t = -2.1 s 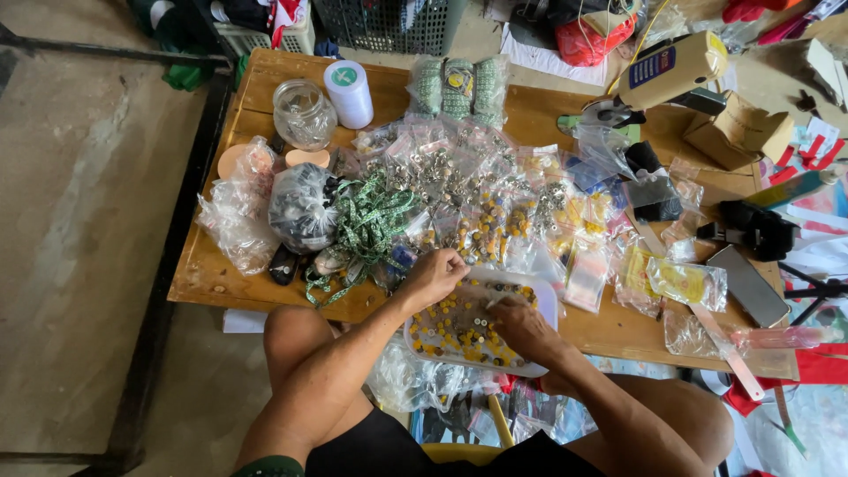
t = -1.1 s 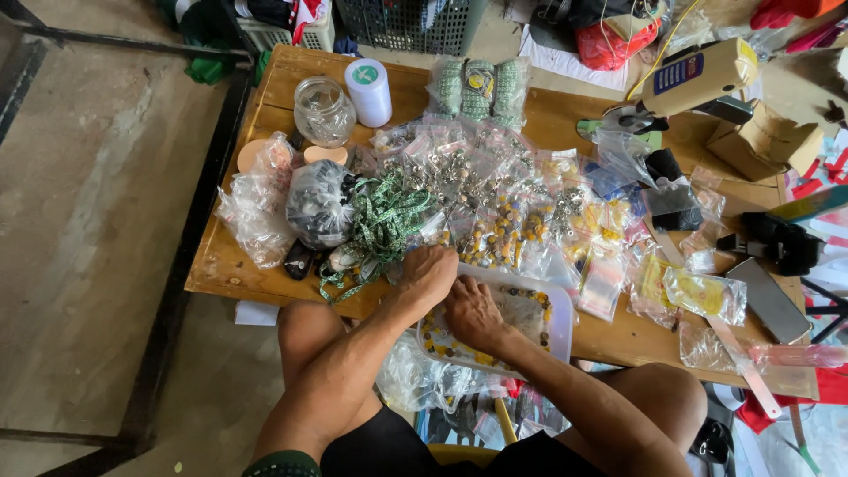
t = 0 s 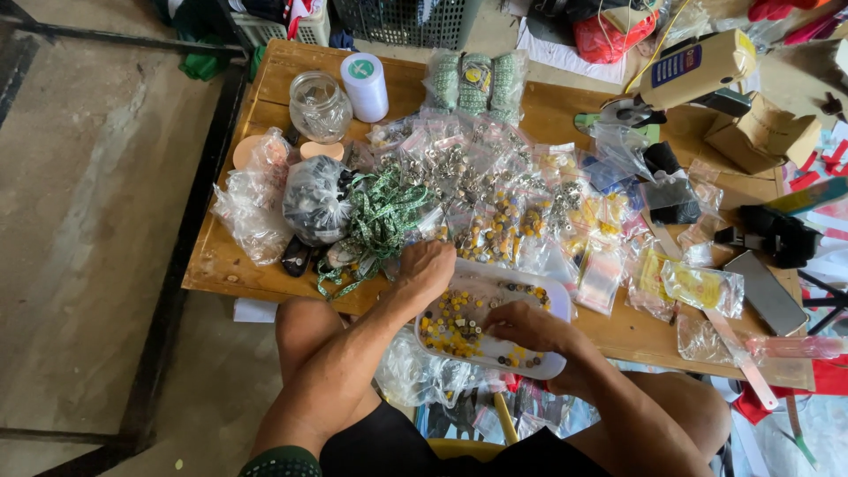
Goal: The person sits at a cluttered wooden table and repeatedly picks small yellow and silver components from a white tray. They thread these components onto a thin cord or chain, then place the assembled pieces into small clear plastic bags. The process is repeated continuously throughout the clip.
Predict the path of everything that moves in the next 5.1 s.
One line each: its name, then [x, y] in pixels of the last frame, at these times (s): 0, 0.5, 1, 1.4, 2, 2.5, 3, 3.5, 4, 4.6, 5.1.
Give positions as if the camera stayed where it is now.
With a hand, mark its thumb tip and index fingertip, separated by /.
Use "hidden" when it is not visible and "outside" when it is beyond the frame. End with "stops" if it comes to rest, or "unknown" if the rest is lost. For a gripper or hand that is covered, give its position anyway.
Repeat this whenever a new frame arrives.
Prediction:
left hand: [443, 260]/[439, 270] [439, 268]/[437, 273] [438, 268]/[438, 275] [439, 270]/[438, 273] [438, 269]/[436, 276] [441, 270]/[442, 276] [444, 262]/[442, 275] [442, 263]/[440, 273] [479, 286]/[474, 289] stops
right hand: [489, 329]/[482, 328] [537, 335]/[540, 338] [527, 347]/[533, 349] [497, 340]/[490, 342] [485, 334]/[468, 340] [442, 331]/[424, 332] [459, 319]/[438, 318] [465, 308]/[454, 304] [577, 273]/[582, 271] [562, 278]/[569, 264] [581, 270]/[581, 269]

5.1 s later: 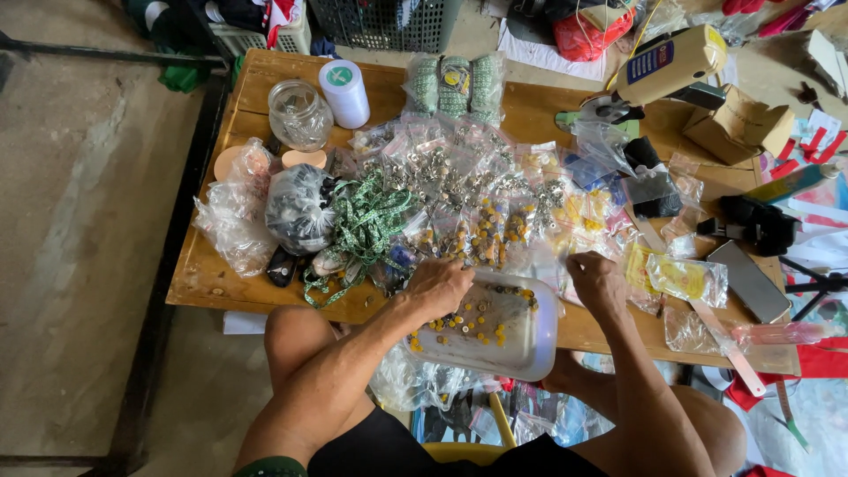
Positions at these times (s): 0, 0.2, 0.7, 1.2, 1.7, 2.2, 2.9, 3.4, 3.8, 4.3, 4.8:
small clear plastic bag: [559, 269] [553, 274] [544, 256] [548, 251] [497, 270] [488, 277] [481, 283] [483, 281] [479, 281] [482, 282] [474, 278]
left hand: [465, 285]/[462, 285] [466, 283]/[464, 284] [515, 269]/[526, 232] [535, 243]/[536, 253] [494, 267]/[490, 275] [490, 269]/[494, 267] [497, 280]/[470, 282] [485, 279]/[478, 284] [488, 283]/[465, 285] [495, 312]/[488, 281] [494, 301]/[480, 273]
right hand: [569, 266]/[569, 266] [570, 262]/[573, 253] [572, 261]/[565, 244] [566, 256]/[563, 240] [560, 253]/[559, 232] [495, 280]/[493, 284] [494, 282]/[493, 272] [497, 277]/[493, 274] [488, 281]/[489, 281] [486, 284]/[485, 283] [478, 283]/[474, 283]

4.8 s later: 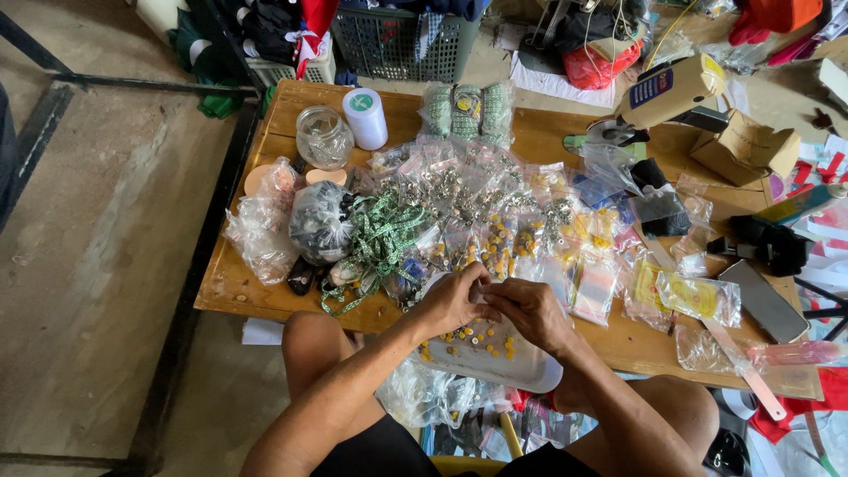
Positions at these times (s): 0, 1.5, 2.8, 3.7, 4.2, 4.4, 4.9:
small clear plastic bag: [481, 294] [477, 300] [463, 285] [468, 288] [478, 300] [483, 303] [472, 291]
left hand: [501, 319]/[488, 291] [484, 312]/[483, 287] [480, 293]/[478, 276] [484, 299]/[485, 280] [492, 311]/[490, 291] [492, 312]/[491, 295] [482, 296]/[484, 277]
right hand: [484, 299]/[480, 299] [498, 312]/[496, 302] [457, 351]/[444, 324] [458, 340]/[450, 338] [497, 315]/[492, 308] [494, 299]/[492, 291] [495, 327]/[489, 315]

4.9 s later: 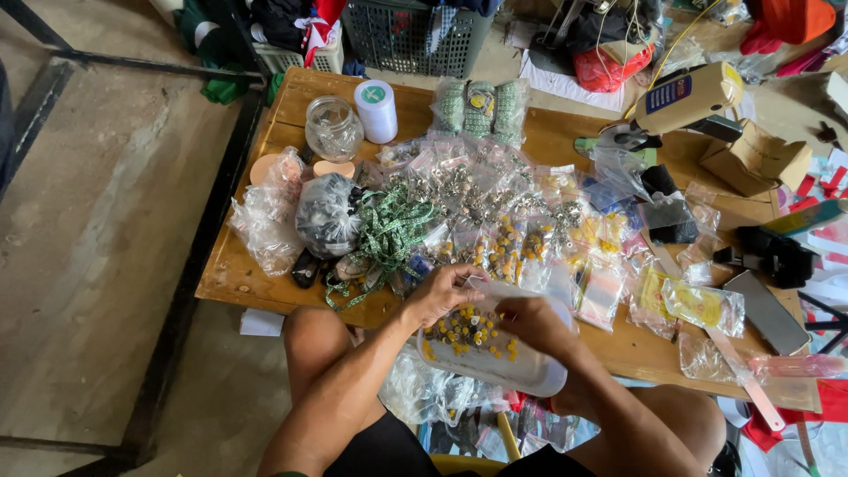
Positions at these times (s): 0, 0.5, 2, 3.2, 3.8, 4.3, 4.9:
left hand: [488, 295]/[490, 275] [489, 295]/[487, 274] [487, 291]/[485, 275] [491, 313]/[494, 291] [489, 298]/[486, 280] stops
right hand: [498, 326]/[492, 314] [470, 324]/[470, 319] [453, 350]/[444, 345] [491, 296]/[482, 289] [449, 334]/[447, 320] [449, 361]/[457, 361] [465, 363]/[453, 346]

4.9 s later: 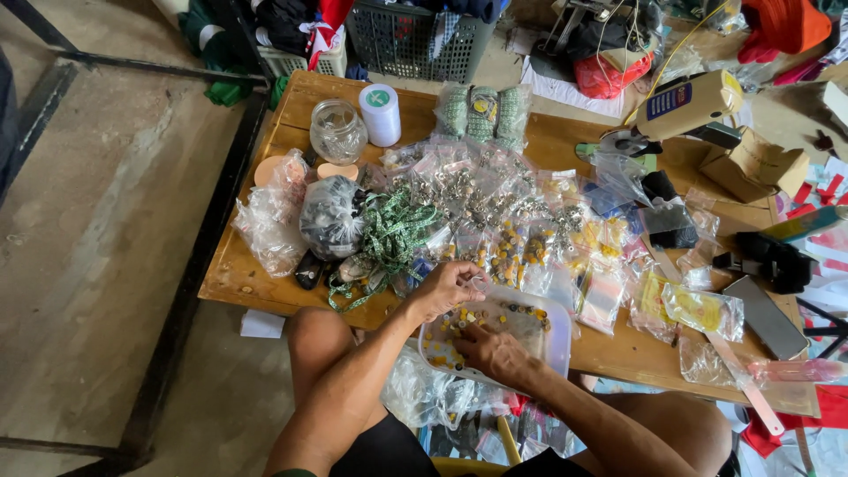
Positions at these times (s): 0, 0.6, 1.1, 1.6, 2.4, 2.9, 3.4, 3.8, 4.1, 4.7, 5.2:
small clear plastic bag: [477, 286] [476, 290] [491, 302] [490, 295] [481, 292] [481, 291] [483, 293] [493, 305] [490, 305] [494, 313] [497, 301]
left hand: [489, 302]/[487, 283] [490, 301]/[490, 284] [498, 322]/[503, 298] [498, 305]/[499, 288] [493, 305]/[493, 284] [492, 306]/[493, 286] [493, 308]/[495, 286] [497, 322]/[501, 298] [497, 323]/[501, 297] [499, 328]/[505, 320] [498, 294]/[502, 293]
right hand: [464, 365]/[452, 348] [484, 343]/[479, 337] [502, 296]/[497, 289] [510, 303]/[506, 296] [492, 364]/[488, 331] [496, 333]/[482, 342] [487, 353]/[488, 347] [507, 302]/[507, 294] [499, 305]/[494, 298] [505, 304]/[512, 302] [510, 301]/[514, 286]

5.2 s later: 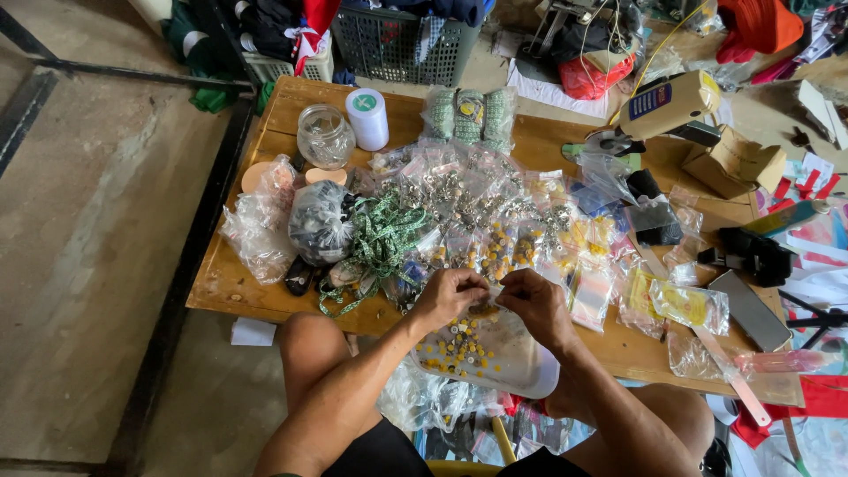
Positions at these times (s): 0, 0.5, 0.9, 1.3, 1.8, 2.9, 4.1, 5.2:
small clear plastic bag: [488, 301] [484, 307] [483, 296] [485, 291] [490, 247] stops
small clear plastic bag: hidden hidden hidden hidden hidden hidden [554, 289] [482, 302]
left hand: [488, 294]/[492, 292] [491, 301]/[492, 304] [475, 277]/[472, 281] [487, 289]/[477, 295] [467, 280]/[470, 285] [468, 285]/[466, 285] [464, 285]/[469, 284] [489, 283]/[492, 286]
right hand: [500, 300]/[503, 284] [491, 300]/[490, 302] [479, 317]/[480, 309] [481, 310]/[484, 310] [499, 248]/[501, 239] [477, 338]/[474, 340] [559, 300]/[563, 282] [494, 294]/[493, 303]

